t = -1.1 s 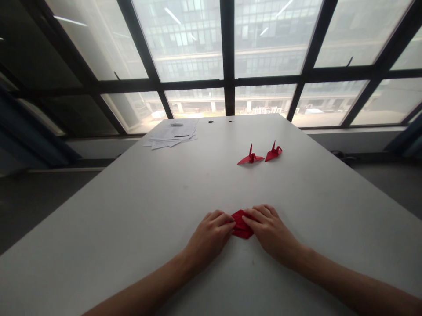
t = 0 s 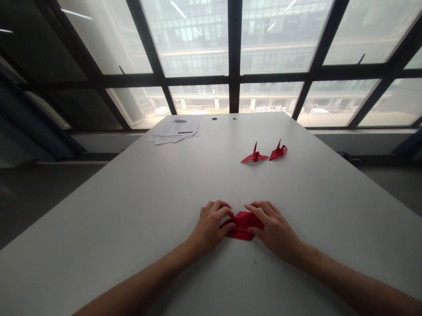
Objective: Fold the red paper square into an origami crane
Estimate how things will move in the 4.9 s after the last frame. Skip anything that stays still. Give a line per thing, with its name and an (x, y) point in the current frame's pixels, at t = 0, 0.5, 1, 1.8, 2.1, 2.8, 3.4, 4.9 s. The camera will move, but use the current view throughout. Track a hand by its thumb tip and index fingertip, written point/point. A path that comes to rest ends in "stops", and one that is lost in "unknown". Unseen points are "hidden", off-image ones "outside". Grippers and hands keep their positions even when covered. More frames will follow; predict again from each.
red origami paper: (243, 226) (243, 229) (240, 206) (243, 214) (243, 213) (242, 212) stops
left hand: (231, 225)/(234, 219) (231, 227)/(228, 223) (228, 213)/(233, 208) (234, 232)/(238, 228) (236, 228)/(237, 228) (235, 222)/(233, 226) (234, 221)/(232, 225) (228, 224)/(247, 219)
right hand: (253, 226)/(244, 209) (256, 227)/(250, 216) (253, 207)/(251, 212) (251, 224)/(250, 228) (250, 220)/(250, 225) (249, 214)/(250, 216) (249, 214)/(251, 216) (255, 206)/(253, 205)

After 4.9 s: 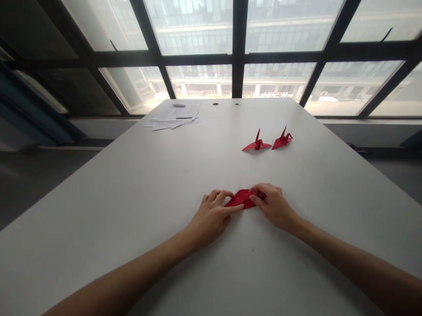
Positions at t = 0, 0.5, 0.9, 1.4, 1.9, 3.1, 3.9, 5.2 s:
left hand: (226, 213)/(246, 208) (227, 213)/(246, 208) (228, 212)/(246, 207) (226, 204)/(238, 200) (222, 221)/(238, 212) (219, 217)/(231, 205) (221, 223)/(223, 221) (210, 229)/(222, 214)
right hand: (255, 195)/(253, 195) (269, 213)/(251, 206) (279, 212)/(262, 205) (253, 219)/(244, 207) stops

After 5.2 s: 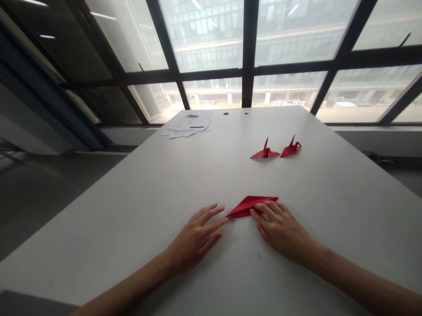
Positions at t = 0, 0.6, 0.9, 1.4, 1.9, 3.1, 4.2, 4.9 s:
red origami paper: (251, 206) (249, 209) (251, 211) (258, 226) stops
left hand: (219, 231)/(230, 217) (238, 218)/(244, 210) (251, 241)/(253, 217) (250, 242)/(254, 219) (248, 240)/(254, 218) (246, 243)/(252, 216) (242, 233)/(245, 209) (245, 233)/(252, 209)
right hand: (260, 223)/(250, 212) (260, 220)/(251, 214) (258, 224)/(250, 219) (262, 214)/(255, 209) (258, 216)/(250, 218) (258, 224)/(249, 221) (257, 226)/(249, 219) (262, 221)/(255, 224)

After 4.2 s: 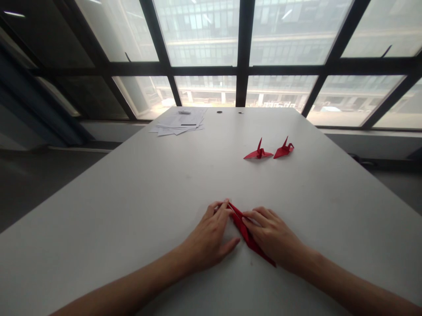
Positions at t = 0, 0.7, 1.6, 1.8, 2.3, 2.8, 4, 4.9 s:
red origami paper: (247, 233) (248, 232) (247, 230) (247, 230) (247, 230) (252, 233) (240, 225) (247, 224)
left hand: (234, 239)/(237, 214) (237, 239)/(245, 213) (231, 239)/(243, 225) (232, 240)/(243, 225) (233, 240)/(245, 224) (239, 247)/(249, 222) (228, 221)/(231, 199) (237, 234)/(243, 223)
right hand: (250, 231)/(241, 224) (255, 226)/(248, 229) (253, 233)/(248, 233) (253, 234)/(249, 233) (254, 233)/(251, 235) (265, 229)/(255, 223) (265, 244)/(241, 223) (253, 251)/(244, 229)

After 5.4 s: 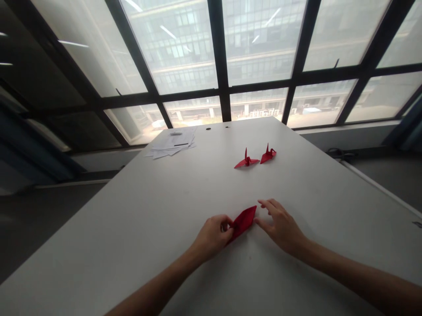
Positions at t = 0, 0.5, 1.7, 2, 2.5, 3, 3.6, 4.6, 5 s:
red origami paper: (242, 223) (242, 192) (246, 195) (244, 198) (241, 201) (242, 204) (242, 207) (245, 197) (246, 197)
left hand: (233, 229)/(235, 228) (240, 207)/(237, 204) (233, 207)/(239, 202) (231, 207)/(239, 204) (233, 203)/(228, 203) (238, 209)/(234, 207) (238, 208)/(235, 209) (239, 209)/(242, 202) (239, 208)/(243, 202)
right hand: (257, 217)/(256, 203) (240, 198)/(237, 201) (243, 199)/(242, 204) (241, 201)/(243, 208) (237, 208)/(238, 211) (238, 214)/(237, 215) (239, 214)/(237, 216) (240, 204)/(239, 208) (239, 205)/(241, 210)

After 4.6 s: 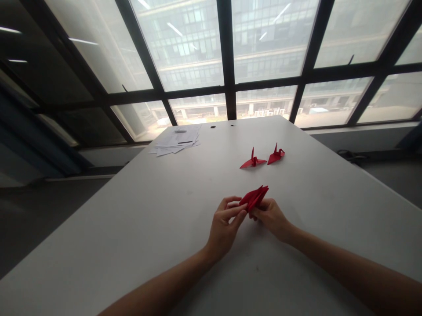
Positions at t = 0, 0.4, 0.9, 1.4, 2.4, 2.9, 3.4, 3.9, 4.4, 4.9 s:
red origami paper: (253, 199) (255, 200) (255, 205) (253, 207) (251, 204) (249, 206) (248, 206) (248, 205) (243, 206) (247, 202)
left hand: (247, 213)/(250, 205) (247, 212)/(251, 205) (243, 208)/(243, 209) (244, 210)/(240, 207) (249, 216)/(247, 210) (246, 213)/(249, 211) (245, 211)/(239, 202) (247, 211)/(246, 209) (241, 205)/(241, 211) (244, 210)/(238, 203)
right hand: (247, 208)/(246, 211) (247, 208)/(248, 213) (250, 211)/(249, 214) (250, 213)/(249, 217) (247, 214)/(243, 213) (245, 218)/(245, 220) (244, 213)/(242, 214) (245, 211)/(242, 210) (242, 214)/(240, 214) (245, 209)/(241, 209)

